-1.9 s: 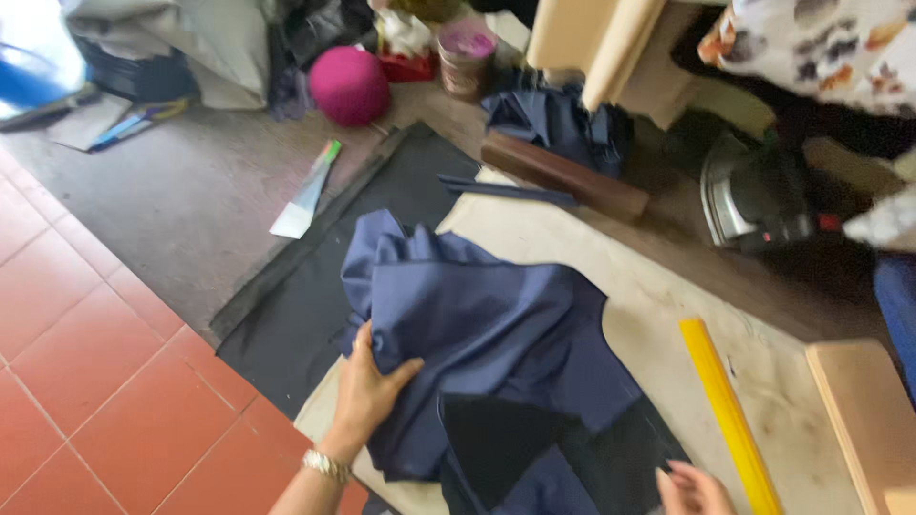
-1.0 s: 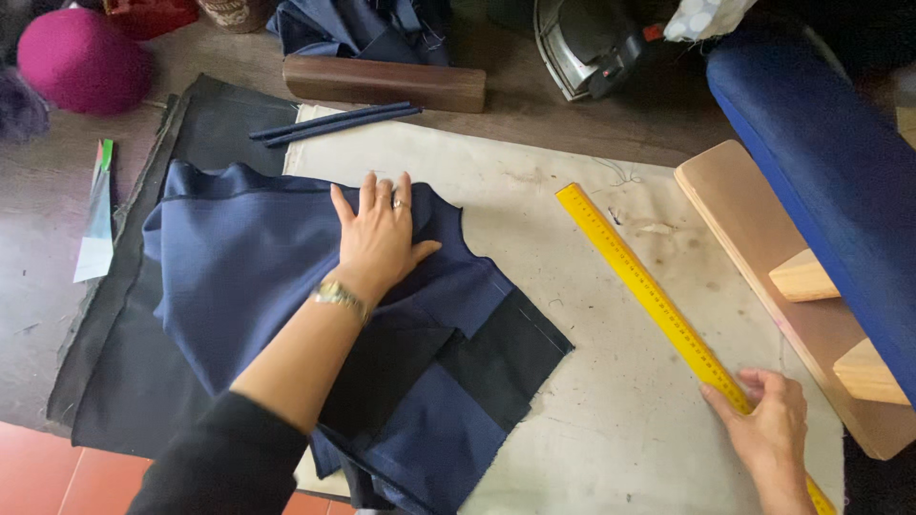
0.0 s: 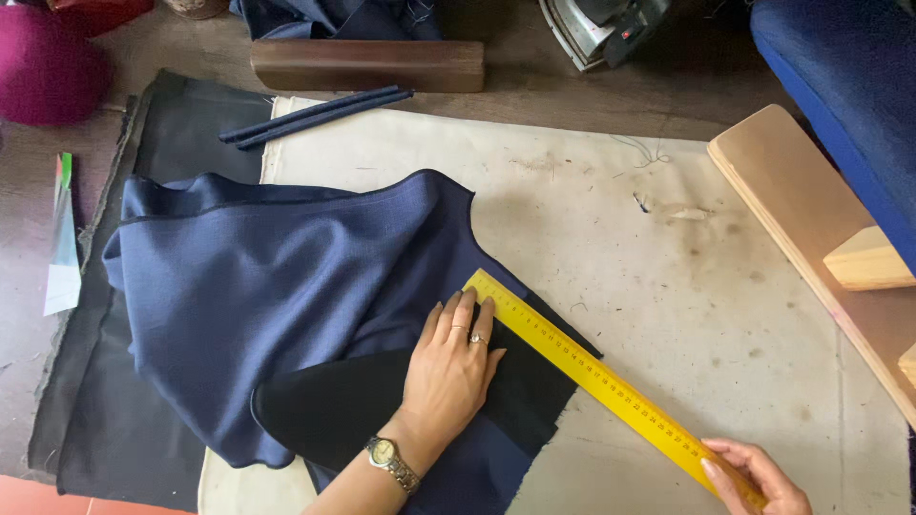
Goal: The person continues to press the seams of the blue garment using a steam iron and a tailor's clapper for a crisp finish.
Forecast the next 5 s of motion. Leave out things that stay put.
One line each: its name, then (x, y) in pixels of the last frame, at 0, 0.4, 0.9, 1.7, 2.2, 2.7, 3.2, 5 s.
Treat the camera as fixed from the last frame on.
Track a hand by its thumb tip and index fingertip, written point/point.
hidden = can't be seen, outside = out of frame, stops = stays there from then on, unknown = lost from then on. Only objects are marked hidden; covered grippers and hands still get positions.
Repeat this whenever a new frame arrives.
yellow ruler: (637, 412) (627, 407) (625, 403) (622, 402) (623, 406) (634, 420) (637, 425) (618, 407)
right hand: (703, 462)/(698, 450) (695, 460)/(693, 450) (696, 454)/(700, 456) (694, 453)/(704, 460) (695, 453)/(703, 463) (684, 460)/(698, 479) (675, 461)/(699, 489) (682, 454)/(704, 485)

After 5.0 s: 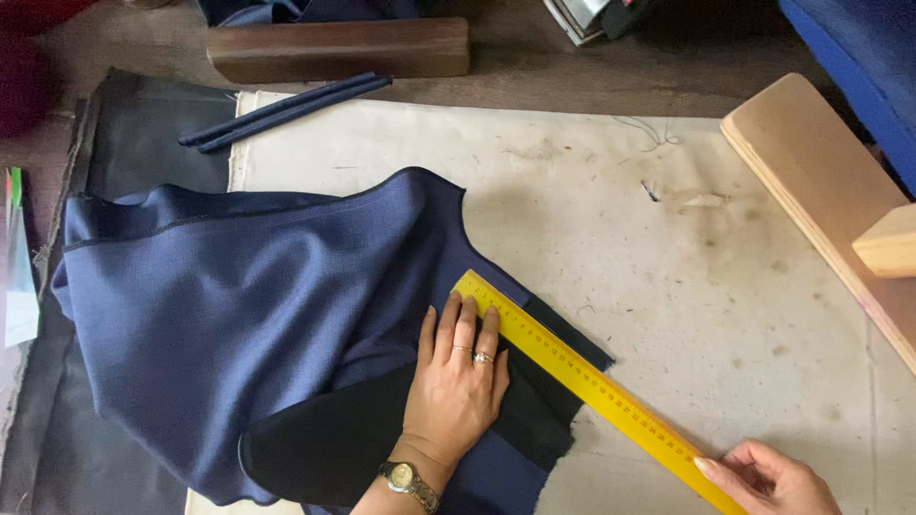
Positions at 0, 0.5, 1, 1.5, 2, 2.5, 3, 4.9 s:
yellow ruler: (633, 419) (617, 403) (618, 403) (627, 413) (636, 420) (657, 432) (659, 434) (250, 326)
left hand: (506, 353)/(495, 308) (505, 351)/(493, 306) (506, 352)/(494, 305) (507, 354)/(494, 306) (508, 355)/(498, 307) (511, 352)/(500, 308) (510, 353)/(501, 306) (335, 428)/(325, 383)

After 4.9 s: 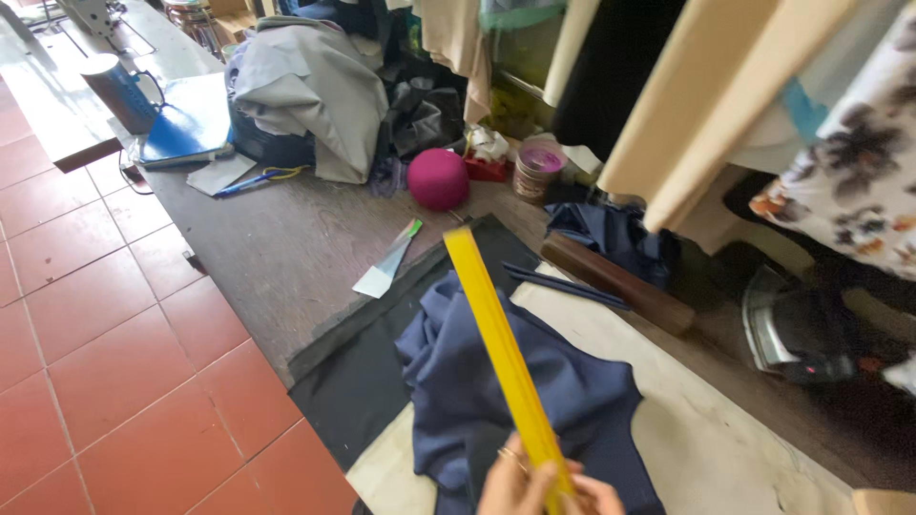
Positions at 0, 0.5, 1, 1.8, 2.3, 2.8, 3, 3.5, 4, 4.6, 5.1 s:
yellow ruler: (515, 379) (274, 272) (264, 232) (264, 232) (264, 232) (264, 224) (296, 198) (385, 299) (384, 342) (384, 344) (378, 333)
tapered paper pattern piece: (386, 263) (386, 263) (386, 263) (356, 212) (276, 209) (208, 120) (208, 120) (296, 243) (297, 211) (281, 199) (299, 238)
left hand: (553, 467)/(548, 440) (277, 281)/(253, 295) (371, 252)/(397, 250) (374, 243)/(381, 250) (306, 248)/(302, 240) (257, 226)/(248, 229) (262, 198)/(272, 202) (332, 253)/(346, 225) (316, 210)/(326, 204) (251, 224)/(261, 217) (258, 239)/(269, 237)

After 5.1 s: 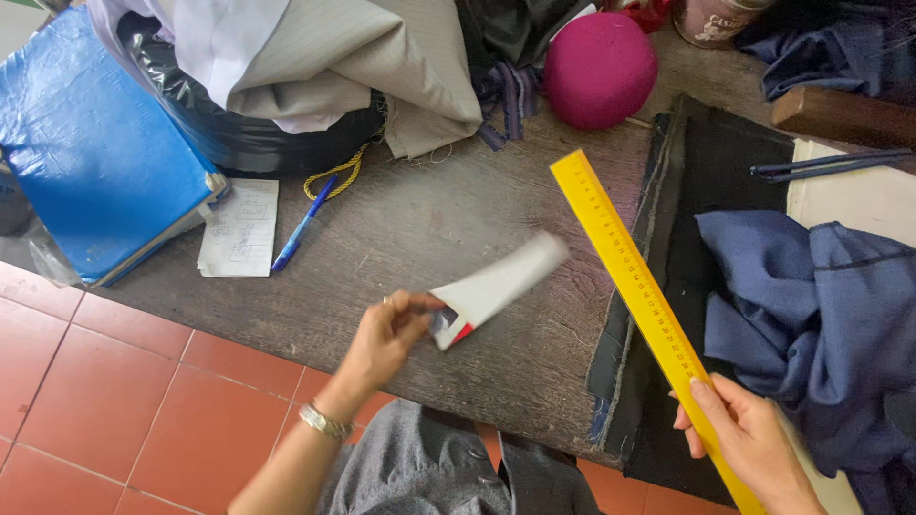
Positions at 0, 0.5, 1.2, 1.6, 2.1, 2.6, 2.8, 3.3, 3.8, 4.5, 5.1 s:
yellow ruler: (670, 351) (632, 348) (598, 406) (595, 398) stops
tapered paper pattern piece: (494, 289) (461, 282) (450, 285) stops
left hand: (426, 318)/(438, 307) (403, 240)/(423, 218) (383, 273)/(393, 259) (397, 303)/(406, 282) stops
right hand: (694, 387)/(675, 404) (650, 371)/(642, 400) (599, 427)/(590, 377) (591, 418)/(584, 367) (589, 415)/(581, 377) stops

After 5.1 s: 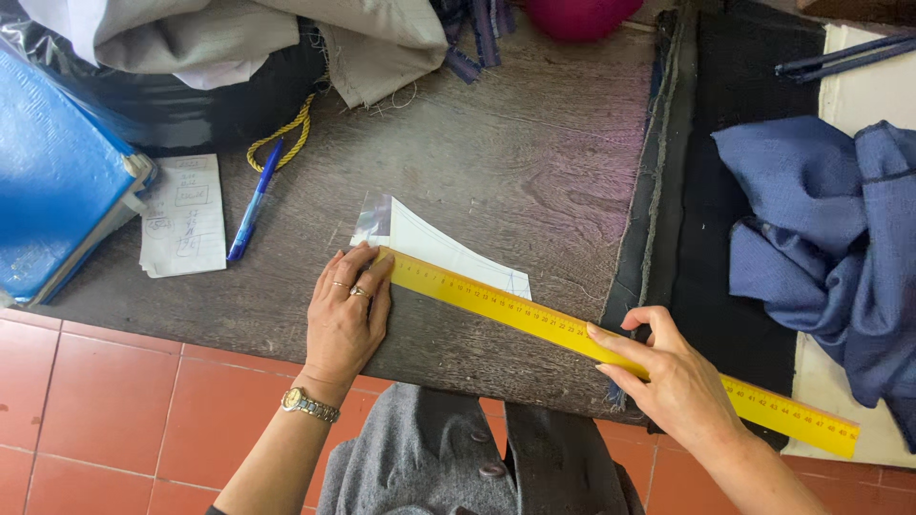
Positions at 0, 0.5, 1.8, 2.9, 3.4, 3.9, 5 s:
yellow ruler: (611, 349) (612, 350) (580, 339) (526, 315) (518, 316) (634, 235) (533, 185)
blue ballpoint pen: (255, 202) (255, 202) (255, 202) (255, 202) (255, 202) (255, 202) (399, 164)
left hand: (381, 276)/(389, 258) (382, 276)/(389, 257) (381, 283)/(388, 265) (386, 287)/(388, 263) (366, 275)/(370, 252) (397, 257)/(346, 237) (392, 295)/(383, 258)

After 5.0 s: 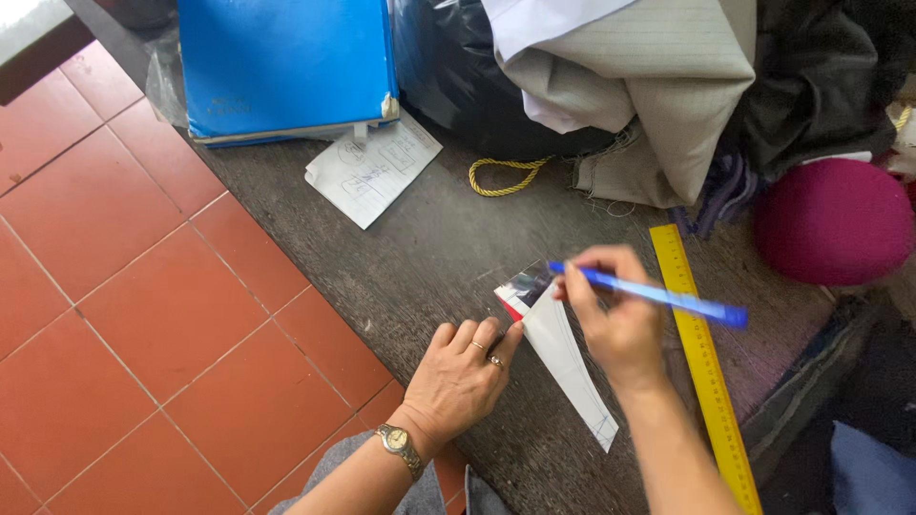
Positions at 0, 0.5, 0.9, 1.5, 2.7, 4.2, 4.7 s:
yellow ruler: (708, 379) (708, 379) (708, 379) (708, 379) (708, 379) (815, 485) (772, 464)
blue ballpoint pen: (651, 293) (594, 336) (582, 334) (587, 332) (600, 329) (445, 203) hidden
left hand: (503, 360)/(521, 325) (508, 358)/(524, 325) (508, 359)/(523, 326) (508, 357)/(524, 325) (510, 362)/(521, 331) (521, 360)/(573, 316) (687, 397)/(710, 409)
right hand: (567, 273)/(571, 266) (541, 315)/(536, 313) (534, 316)/(529, 316) (535, 315)/(530, 315) (552, 311)/(545, 311) outside/(736, 489) outside

